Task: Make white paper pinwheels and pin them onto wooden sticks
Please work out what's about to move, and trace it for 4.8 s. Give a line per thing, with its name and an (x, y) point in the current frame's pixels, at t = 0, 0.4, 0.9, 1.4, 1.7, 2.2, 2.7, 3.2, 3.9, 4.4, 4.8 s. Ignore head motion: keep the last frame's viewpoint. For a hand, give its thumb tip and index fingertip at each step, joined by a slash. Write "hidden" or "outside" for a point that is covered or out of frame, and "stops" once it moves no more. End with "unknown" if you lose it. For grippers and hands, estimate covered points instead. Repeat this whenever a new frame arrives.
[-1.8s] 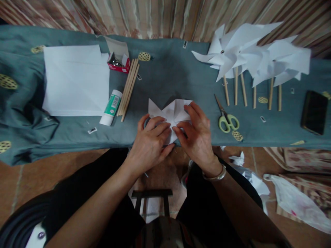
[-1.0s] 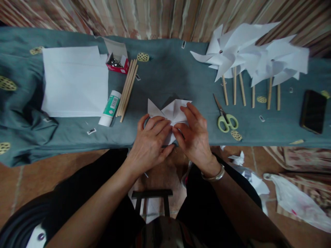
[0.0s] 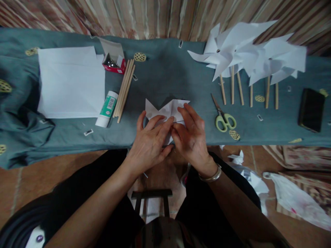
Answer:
white paper pinwheel: (170, 118) (170, 119) (170, 120) (169, 119) (167, 122) (166, 123) (166, 123) (164, 126) (165, 130) (162, 136) (157, 137)
left hand: (171, 144)/(177, 119) (170, 143)/(173, 113) (171, 143)/(172, 112) (171, 142)/(172, 112) (163, 133)/(161, 108) (147, 131)/(143, 111) (149, 135)/(140, 118) (154, 125)/(162, 125) (157, 139)/(163, 132) (172, 151)/(166, 134) (165, 145)/(160, 130)
right hand: (174, 129)/(169, 129) (174, 131)/(169, 127) (173, 131)/(168, 129) (173, 131)/(167, 128) (175, 133)/(168, 129) (177, 137)/(166, 129) (175, 129)/(168, 129) (176, 132)/(167, 130) (175, 149)/(166, 135) (175, 158)/(165, 141) (171, 159)/(158, 143)

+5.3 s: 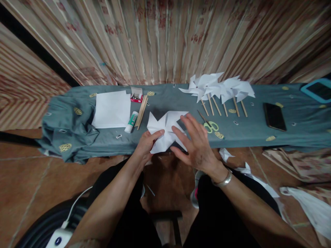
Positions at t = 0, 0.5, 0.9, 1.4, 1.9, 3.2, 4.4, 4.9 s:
white paper pinwheel: (166, 130) (164, 128) (161, 129) (155, 128) (98, 104) (96, 111) (107, 110) (139, 111)
metal thumbtack: hidden hidden hidden hidden hidden hidden (155, 111) (179, 116)
left hand: (168, 131)/(165, 130) (165, 130)/(158, 125) (162, 132)/(154, 124) (155, 130)/(150, 125) (96, 108)/(94, 104) (95, 113)/(93, 108) (107, 111)/(103, 108) (140, 113)/(135, 110)
right hand: (174, 146)/(171, 128) (165, 131)/(170, 120) (158, 132)/(164, 124) (154, 130)/(160, 121) (154, 114)/(152, 115) unknown

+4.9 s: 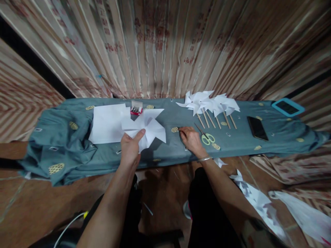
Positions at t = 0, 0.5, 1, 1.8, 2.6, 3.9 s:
white paper pinwheel: (146, 127) (159, 125) (158, 124) (158, 125) (169, 125) (171, 129)
metal thumbtack: (179, 129) (177, 130) (174, 131) stops
left hand: (148, 129)/(141, 125) (161, 127)/(154, 124) (161, 125)/(154, 123) (160, 127)/(154, 124) (172, 129)/(166, 128) (176, 133)/(170, 130)
right hand: (182, 132)/(178, 130) (178, 130)/(176, 131) (176, 133)/(172, 133) stops

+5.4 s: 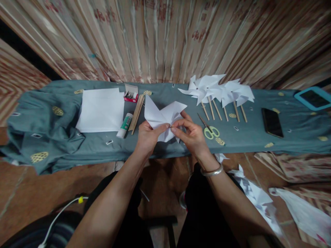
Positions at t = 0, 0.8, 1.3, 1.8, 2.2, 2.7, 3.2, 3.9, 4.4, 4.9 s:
right hand: (171, 128)/(172, 129) (171, 129)/(173, 128) (170, 127)/(172, 128) (170, 127)/(179, 113) (172, 128)/(183, 110) (172, 127)/(184, 110) (172, 128)/(183, 111) (171, 129)/(179, 114) (170, 128)/(177, 117) (170, 129)/(176, 119)

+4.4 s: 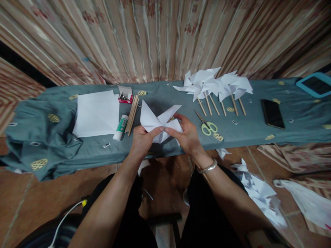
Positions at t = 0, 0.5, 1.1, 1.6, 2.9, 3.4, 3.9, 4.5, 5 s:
white paper pinwheel: (161, 125) (161, 126) (161, 126) (161, 126) (161, 126) (161, 128) (160, 130) (176, 126) (179, 127)
metal thumbtack: (164, 128) (163, 129) (163, 129) (163, 129) (163, 129) (163, 130) (162, 131) (178, 127) (180, 128)
wooden stick: hidden hidden hidden hidden hidden hidden hidden (133, 106) (144, 111)
left hand: (164, 128)/(160, 127) (164, 128)/(160, 128) (164, 128)/(160, 128) (164, 128)/(159, 129) (164, 130)/(160, 128) (163, 132)/(160, 129) (164, 134)/(160, 130) (135, 118)/(137, 111) (138, 117)/(142, 113)
right hand: (164, 128)/(171, 115) (164, 128)/(170, 118) (163, 128)/(169, 119) (163, 128)/(169, 120) (164, 128)/(168, 120) (163, 130)/(168, 121) (164, 130)/(168, 121) (180, 127)/(184, 119) (183, 127)/(185, 120)

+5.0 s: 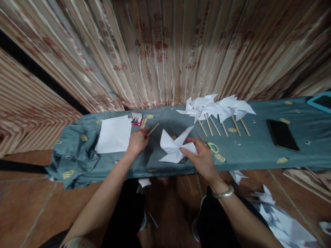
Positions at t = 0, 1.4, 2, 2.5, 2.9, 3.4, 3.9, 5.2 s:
white paper pinwheel: (178, 147) (165, 160) (172, 154) (165, 162) (164, 172) (168, 168) (175, 168) (177, 171)
metal thumbtack: (179, 148) (168, 160) hidden hidden hidden hidden hidden hidden
wooden stick: (152, 132) (166, 146) (162, 149) (151, 141) (163, 154) (154, 148) (164, 156) (165, 159)
left hand: (146, 138)/(149, 134) (163, 158)/(165, 154) (158, 159)/(161, 154) (153, 153)/(156, 149) (158, 163)/(164, 163) (152, 156)/(154, 160) (160, 163)/(159, 164) (159, 166)/(158, 166)
right hand: (181, 148)/(184, 141) (169, 160)/(171, 150) (181, 157)/(180, 147) (172, 164)/(168, 157) (167, 167)/(163, 163) (177, 170)/(169, 163) (183, 167)/(173, 161) (182, 168)/(174, 162)

